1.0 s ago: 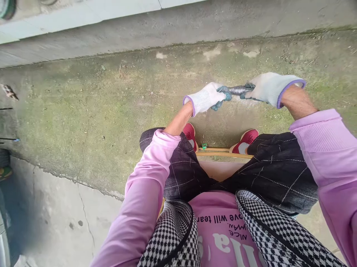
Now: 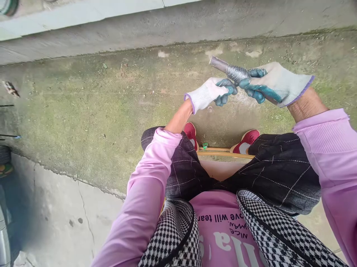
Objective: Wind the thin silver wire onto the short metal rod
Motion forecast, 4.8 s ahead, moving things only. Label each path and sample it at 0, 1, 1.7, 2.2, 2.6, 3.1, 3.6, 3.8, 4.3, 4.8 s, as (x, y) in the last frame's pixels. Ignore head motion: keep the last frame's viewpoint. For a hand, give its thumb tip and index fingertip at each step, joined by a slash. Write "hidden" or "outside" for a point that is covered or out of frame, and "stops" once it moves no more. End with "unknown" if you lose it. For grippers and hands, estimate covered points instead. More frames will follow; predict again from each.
short rod with thick silver wire coil: (244, 79) (248, 74) (246, 71) (243, 98) (247, 77) (246, 80) (237, 105) (245, 89) (243, 96) (246, 71)
brownish rod with small wire band: (210, 108) (210, 105) (208, 112) (206, 111) (205, 111) (204, 112) (202, 112) (202, 113) (207, 113) (212, 116)
left hand: (231, 94)/(233, 97) (224, 86)/(225, 90) (228, 90)/(235, 91) (226, 99)/(226, 102) (227, 90)/(229, 94) (232, 99)/(233, 99) (223, 94)/(224, 95) (227, 96)/(230, 99) (221, 94)/(221, 95) (226, 94)/(231, 98)
right hand: (239, 86)/(244, 87) (241, 85)/(242, 85) (241, 81)/(246, 81) (242, 103)/(249, 104) (236, 93)/(239, 91) (242, 91)/(248, 92) (237, 111)/(242, 110) (242, 97)/(249, 98) (236, 106)/(238, 105) (240, 84)/(244, 82)

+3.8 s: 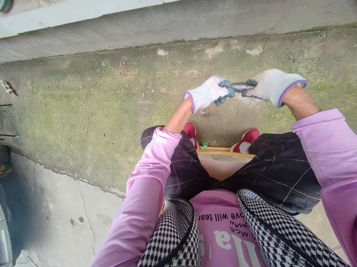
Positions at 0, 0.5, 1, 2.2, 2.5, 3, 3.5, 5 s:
short rod with thick silver wire coil: (245, 88) (243, 95) (247, 69) (240, 100) (243, 91) (241, 97) (244, 78) (247, 127)
brownish rod with small wire band: (202, 112) (207, 112) (212, 115) hidden hidden (210, 107) (214, 116) hidden
left hand: (227, 94)/(230, 97) (222, 92)/(222, 94) (227, 92)/(232, 96) (225, 94)/(224, 95) (230, 98)/(230, 99) (220, 94)/(221, 97) (227, 96)/(233, 101) (230, 126)/(230, 122)
right hand: (243, 96)/(250, 96) (237, 105)/(239, 103) (241, 82)/(245, 81) (235, 109)/(239, 106) (241, 97)/(249, 98) (236, 108)/(239, 105) (240, 89)/(242, 89) (236, 135)/(244, 130)

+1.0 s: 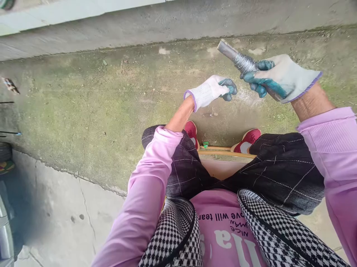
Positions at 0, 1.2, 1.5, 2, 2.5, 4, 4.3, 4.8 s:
short rod with thick silver wire coil: (250, 69) (242, 100) (245, 91) (243, 97) (246, 77) (249, 127) (243, 127) (227, 107)
brownish rod with small wire band: (214, 114) hidden hidden (211, 107) (215, 116) hidden hidden hidden
left hand: (229, 92)/(234, 96) (227, 93)/(226, 95) (232, 97)/(232, 99) (221, 93)/(223, 96) (229, 96)/(235, 101) (232, 126)/(231, 122) (236, 130)/(234, 115) (224, 105)/(221, 105)
right hand: (243, 82)/(247, 80) (237, 109)/(241, 106) (243, 97)/(251, 98) (237, 108)/(241, 105) (242, 88)/(244, 89) (238, 135)/(246, 130) (230, 131)/(238, 132) (224, 115)/(229, 116)

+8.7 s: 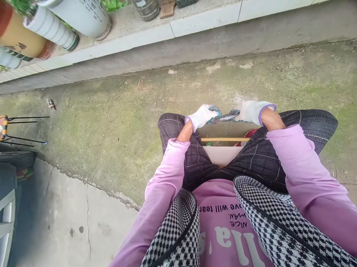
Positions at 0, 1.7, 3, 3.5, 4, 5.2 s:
short rod with thick silver wire coil: (232, 116) (233, 104) hidden (229, 107) hidden (230, 111)
left hand: (217, 115)/(219, 115) (216, 117)/(221, 115) (208, 107)/(211, 107) (217, 116)/(219, 118) stops
right hand: (222, 113)/(229, 114) (232, 108)/(235, 110) unknown

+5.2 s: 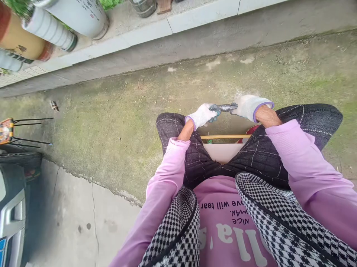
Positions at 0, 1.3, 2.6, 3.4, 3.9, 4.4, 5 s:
short rod with thick silver wire coil: (230, 108) (237, 88) (249, 83) (249, 86) (240, 93) (235, 109) (230, 123)
brownish rod with small wire band: hidden (215, 117) (192, 97) (192, 100) (212, 104) (208, 112) (178, 110)
left hand: (218, 113)/(219, 115) (226, 93)/(221, 107) (189, 77)/(197, 85) (193, 79)/(194, 83) (222, 90)/(218, 91) (215, 110)/(213, 109) (176, 100)/(181, 94)
right hand: (223, 109)/(231, 109) (227, 90)/(232, 88) (240, 82)/(245, 81) (237, 87)/(246, 78) (227, 102)/(230, 97) unknown

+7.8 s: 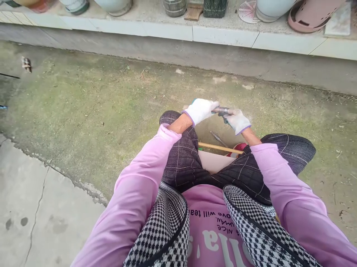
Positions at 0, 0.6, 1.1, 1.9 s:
brownish rod with small wire band: (212, 110) (214, 120) (211, 104) (211, 113)
left hand: (212, 112)/(214, 109) (212, 119)/(215, 119) (212, 107)/(212, 105) (212, 113)/(216, 112)
right hand: (219, 116)/(219, 118) (233, 112)/(227, 114) (216, 121)/(214, 125) (220, 117)/(220, 119)

